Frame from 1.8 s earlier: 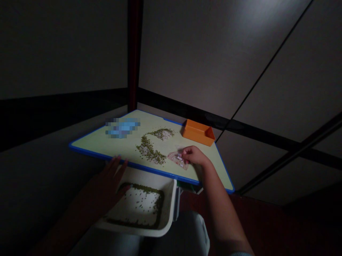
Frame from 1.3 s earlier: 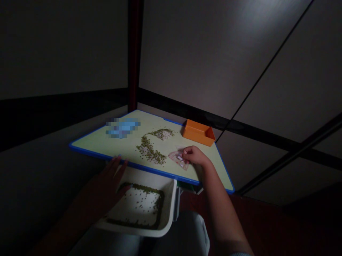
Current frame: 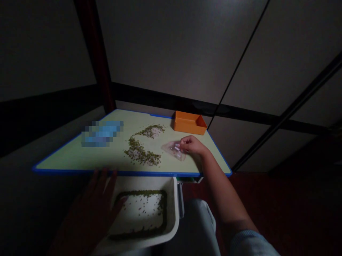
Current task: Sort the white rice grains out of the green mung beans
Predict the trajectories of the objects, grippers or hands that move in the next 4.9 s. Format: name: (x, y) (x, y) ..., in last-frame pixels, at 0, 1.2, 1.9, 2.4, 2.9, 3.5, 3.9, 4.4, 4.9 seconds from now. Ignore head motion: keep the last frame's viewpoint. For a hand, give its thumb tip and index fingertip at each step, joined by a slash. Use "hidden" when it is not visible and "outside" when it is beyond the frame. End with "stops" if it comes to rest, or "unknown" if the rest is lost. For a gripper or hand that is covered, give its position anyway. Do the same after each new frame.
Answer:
clear plastic triangle ruler: (174, 149) (173, 156) (174, 154) (173, 152) (183, 143) (174, 148) (173, 147) (174, 142) (177, 140)
right hand: (177, 147)/(183, 150) (176, 152)/(181, 157) (177, 151)/(181, 156) (177, 149)/(179, 154) (190, 138)/(188, 145) (179, 143)/(179, 147) (176, 143)/(179, 144) (177, 139)/(180, 140) (186, 134)/(185, 137)

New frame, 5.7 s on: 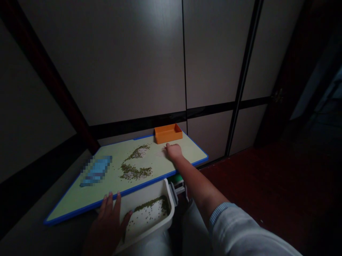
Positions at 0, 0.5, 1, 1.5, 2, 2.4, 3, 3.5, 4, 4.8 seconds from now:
clear plastic triangle ruler: (166, 149) (178, 145) (176, 146) (174, 147) (172, 148) (172, 148) (172, 149) (171, 147) (171, 149) (168, 151)
right hand: (165, 148)/(168, 148) (182, 138)/(179, 143) unknown

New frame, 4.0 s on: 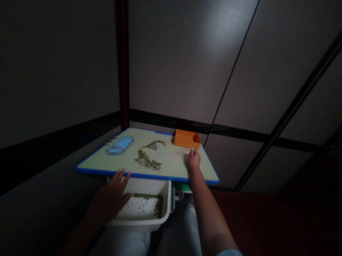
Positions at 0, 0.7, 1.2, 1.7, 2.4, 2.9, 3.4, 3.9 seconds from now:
clear plastic triangle ruler: (185, 154) (181, 155) (163, 156) (154, 160) (155, 160) (163, 160) (160, 152) (162, 160)
right hand: (192, 149)/(189, 154) (190, 150)/(188, 157) (167, 150)/(168, 155) (158, 157)/(159, 158) (160, 157)/(162, 159) (168, 156)/(169, 160) (162, 149)/(164, 151) (163, 155)/(165, 158)

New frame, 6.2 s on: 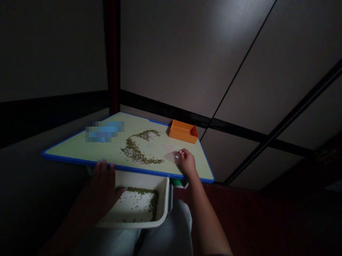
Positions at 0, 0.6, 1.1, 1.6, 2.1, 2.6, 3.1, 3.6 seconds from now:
clear plastic triangle ruler: (173, 156) (171, 158) (171, 162) (170, 162) (172, 160) (170, 162) stops
right hand: (180, 151)/(178, 154) (177, 153)/(175, 156) (177, 156)/(175, 160) (177, 156)/(175, 160) (178, 156)/(176, 159) (176, 156)/(174, 160) stops

